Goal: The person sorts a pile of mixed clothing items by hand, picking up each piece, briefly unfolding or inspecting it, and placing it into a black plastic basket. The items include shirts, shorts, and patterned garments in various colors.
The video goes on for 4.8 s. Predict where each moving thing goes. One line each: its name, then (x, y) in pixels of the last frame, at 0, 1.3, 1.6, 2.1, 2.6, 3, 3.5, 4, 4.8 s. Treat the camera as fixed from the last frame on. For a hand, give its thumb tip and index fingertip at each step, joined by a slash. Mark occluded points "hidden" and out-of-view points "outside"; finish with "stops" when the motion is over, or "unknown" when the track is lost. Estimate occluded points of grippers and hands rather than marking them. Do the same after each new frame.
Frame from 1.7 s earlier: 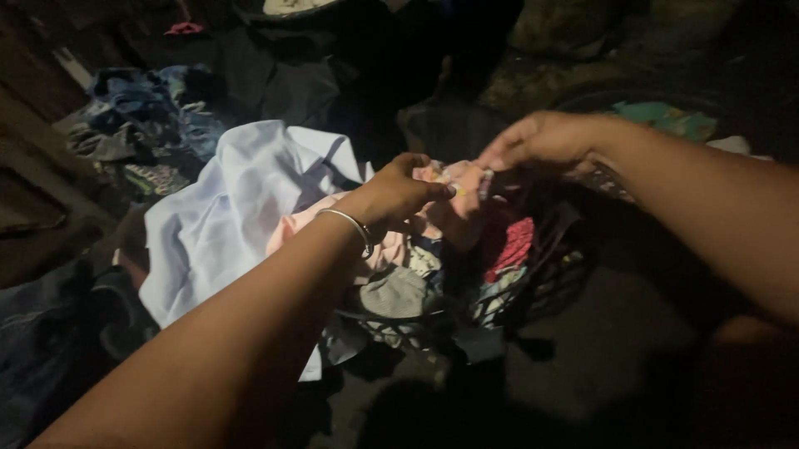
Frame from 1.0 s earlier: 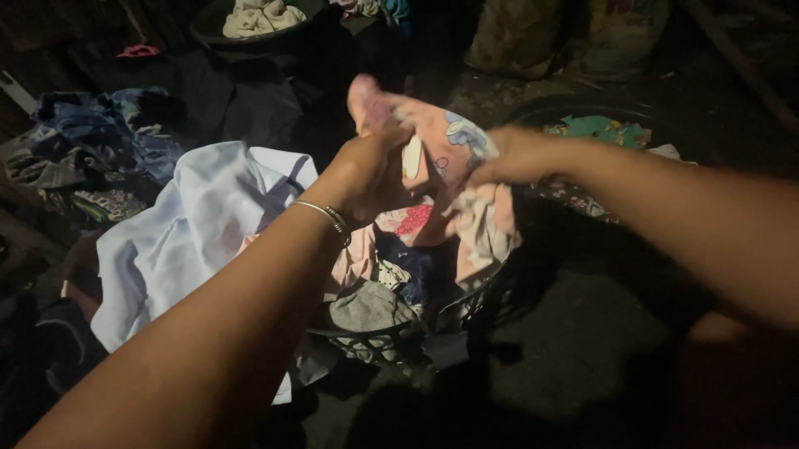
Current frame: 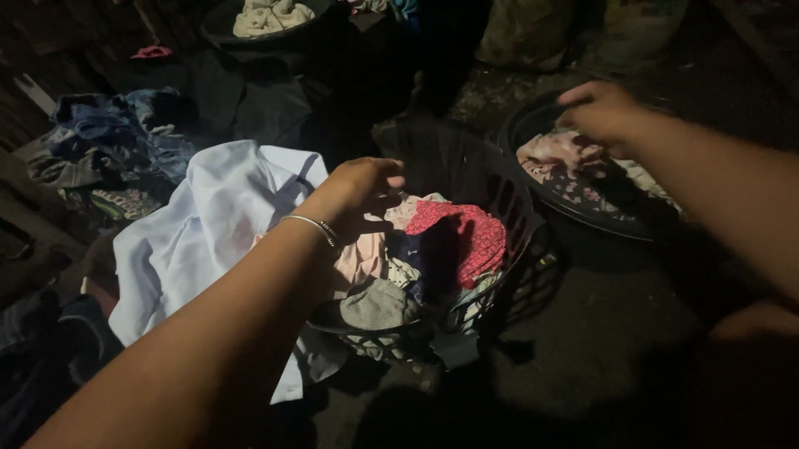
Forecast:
pink cartoon-print T-shirt: (357, 261) (380, 239) (424, 211) (453, 213) (438, 218) (399, 213) (423, 135) (435, 196) (440, 183)
left hand: (394, 164)/(402, 167) (393, 183)/(374, 171) (395, 152)/(388, 135) (382, 190)/(379, 176) (384, 131)/(378, 136) (369, 71)/(384, 70) (400, 118)/(335, 57) (346, 182)/(352, 194) (407, 174)/(397, 148)
right hand: (562, 125)/(561, 103) (437, 238)/(415, 179) (455, 204)/(430, 164) (485, 153)/(484, 133) (473, 126)/(474, 97) (446, 221)/(429, 200) outside (458, 27)/(444, 18) (435, 35)/(401, 38)

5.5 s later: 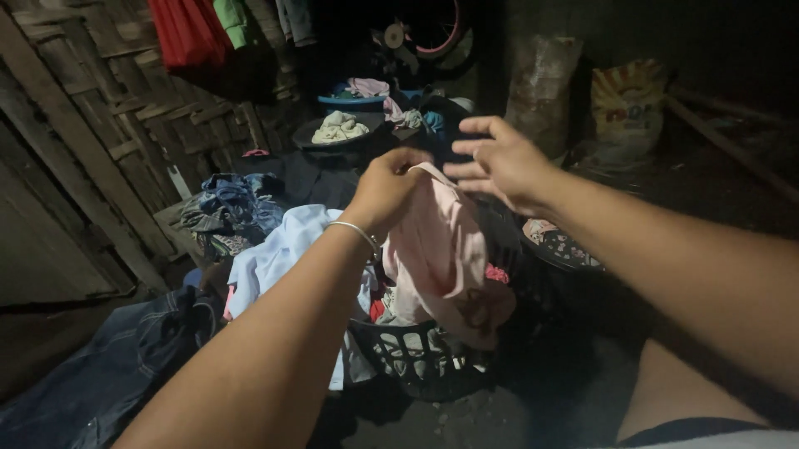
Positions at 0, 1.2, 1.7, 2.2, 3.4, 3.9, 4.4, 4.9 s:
pink cartoon-print T-shirt: (442, 252) (434, 256) (456, 252) (440, 240) (439, 240) (448, 253) (451, 217) (545, 209)
left hand: (421, 171)/(427, 163) (443, 162)/(423, 164) (387, 199)/(412, 193) (385, 202)/(364, 197) (362, 175)/(361, 187) (414, 181)/(412, 176) (407, 165)/(418, 168) (419, 223)/(420, 230)
right hand: (472, 147)/(466, 126) (453, 216)/(451, 206) (474, 177)/(458, 175) (500, 189)/(488, 156) (510, 163)/(515, 158) (449, 179)/(439, 165) (490, 234)/(491, 228) (569, 174)/(563, 160)

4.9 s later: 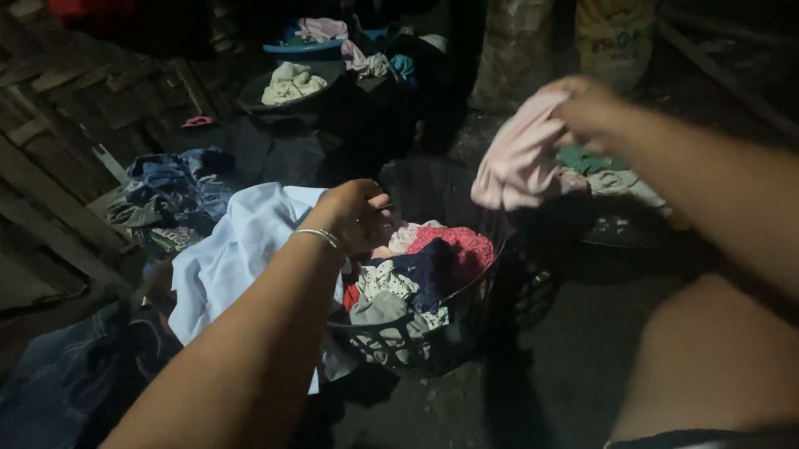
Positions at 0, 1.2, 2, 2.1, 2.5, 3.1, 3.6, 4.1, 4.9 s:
pink cartoon-print T-shirt: (521, 156) (540, 201) stops
bluish-white collared shirt: (247, 247) (225, 272) (227, 283) (235, 301) (254, 232) (359, 194) (355, 247) (341, 263) (385, 241)
left hand: (377, 188)/(379, 195) (304, 249)/(292, 243) (274, 212)/(270, 215) (250, 187)/(265, 190) (247, 103)/(278, 100) (304, 129)/(300, 132) (332, 123)/(332, 133) (340, 78)/(347, 98) (374, 171)/(370, 167)
right hand: (546, 110)/(539, 93) (413, 212)/(394, 207) (388, 216)/(378, 207) (390, 213)/(379, 200) (416, 195)/(411, 129) (460, 31)/(469, 33) (415, 96)/(420, 101) (404, 170)/(398, 149) (429, 138)/(413, 102)

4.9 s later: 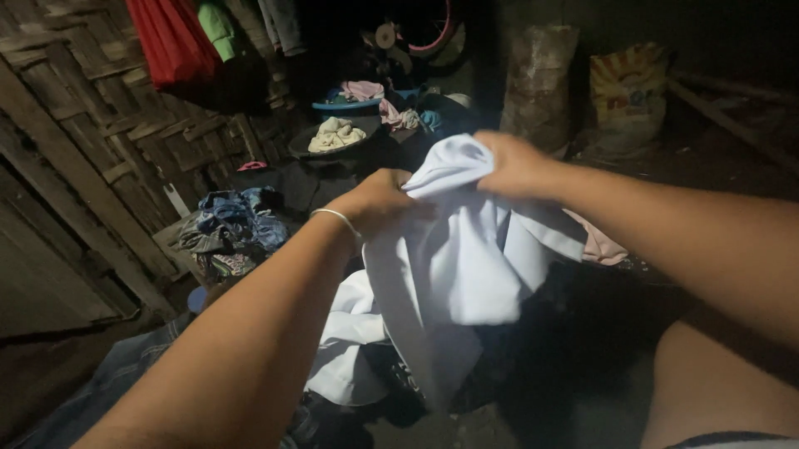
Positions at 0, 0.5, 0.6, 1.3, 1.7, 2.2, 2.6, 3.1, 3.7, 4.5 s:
bluish-white collared shirt: (462, 243) (429, 251) (424, 257) (415, 274) (437, 229) (434, 240) (446, 240) (436, 250) (437, 261) (418, 265)
left hand: (432, 209)/(426, 207) (386, 178)/(394, 181) (384, 167)/(410, 181) (438, 162)/(455, 188) (400, 158)/(408, 168) (422, 184)/(429, 194) (418, 166)/(439, 169) (413, 174)/(430, 179) (415, 177)/(378, 160) (380, 170)/(392, 157)
right hand: (475, 185)/(462, 156) (445, 240)/(445, 161) (448, 242)/(432, 183) (460, 212)/(435, 184) (470, 148)/(466, 144) (483, 160)/(471, 149) (480, 207)/(462, 187) (456, 190)/(468, 163) (454, 148)/(460, 158) (469, 199)/(452, 186)

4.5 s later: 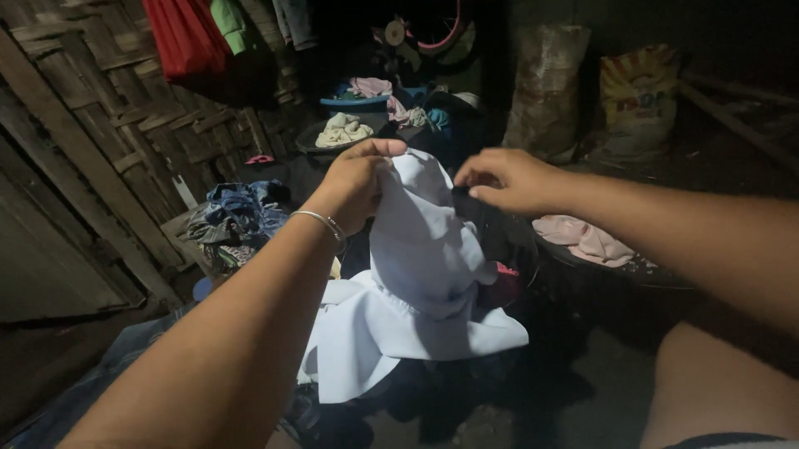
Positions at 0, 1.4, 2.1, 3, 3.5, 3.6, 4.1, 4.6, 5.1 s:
bluish-white collared shirt: (424, 262) (453, 231) (448, 223) (460, 223) (458, 245) (460, 241) (483, 225) (491, 231) (484, 271)
left hand: (388, 165)/(400, 151) (412, 276)/(392, 245) (393, 149)/(412, 139) (356, 177)/(371, 173) (367, 154)/(386, 143) (353, 156)/(378, 149) (318, 148)/(349, 150) (398, 203)/(415, 206) (431, 178)/(443, 194)
right hand: (478, 196)/(460, 183) (469, 121)/(464, 127) (457, 201)/(448, 189) (510, 142)/(514, 114) (492, 209)/(482, 201) (508, 193)/(501, 187) (508, 126)/(492, 124) (502, 138)/(488, 119) (475, 195)/(458, 187)

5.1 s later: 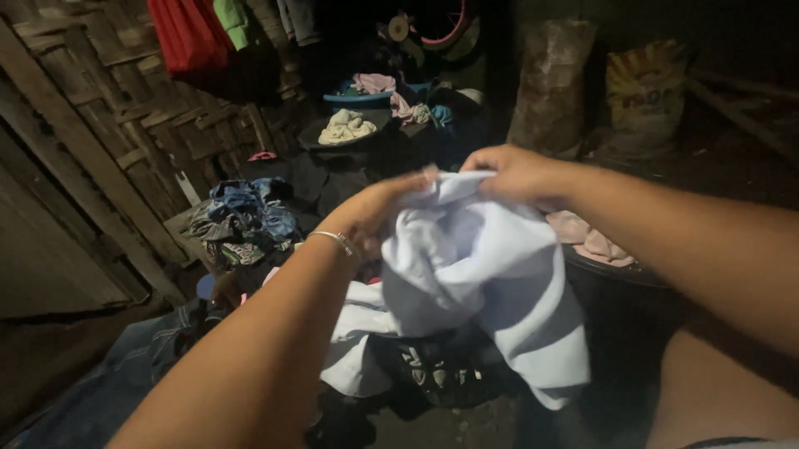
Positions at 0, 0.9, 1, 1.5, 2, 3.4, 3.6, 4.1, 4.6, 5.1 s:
bluish-white collared shirt: (484, 268) (481, 268) (477, 269) (461, 265) (456, 267) (454, 216) (408, 187) (458, 235) (551, 153) (580, 231)
left hand: (433, 174)/(444, 191) (411, 177)/(432, 178) (415, 173)/(434, 178) (405, 180)/(427, 178) (427, 203)/(429, 199) (423, 191)/(421, 183) (391, 172)/(408, 174) (421, 185)/(435, 200) (426, 203)/(429, 213) (421, 224)/(426, 230)
right hand: (476, 192)/(459, 183) (449, 215)/(447, 203) (453, 201)/(449, 194) (447, 195)/(451, 176) (446, 168)/(449, 173) (454, 137)/(446, 100) (440, 226)/(426, 137) (475, 222)/(458, 184) (583, 161)/(570, 136) (602, 279)/(581, 247)

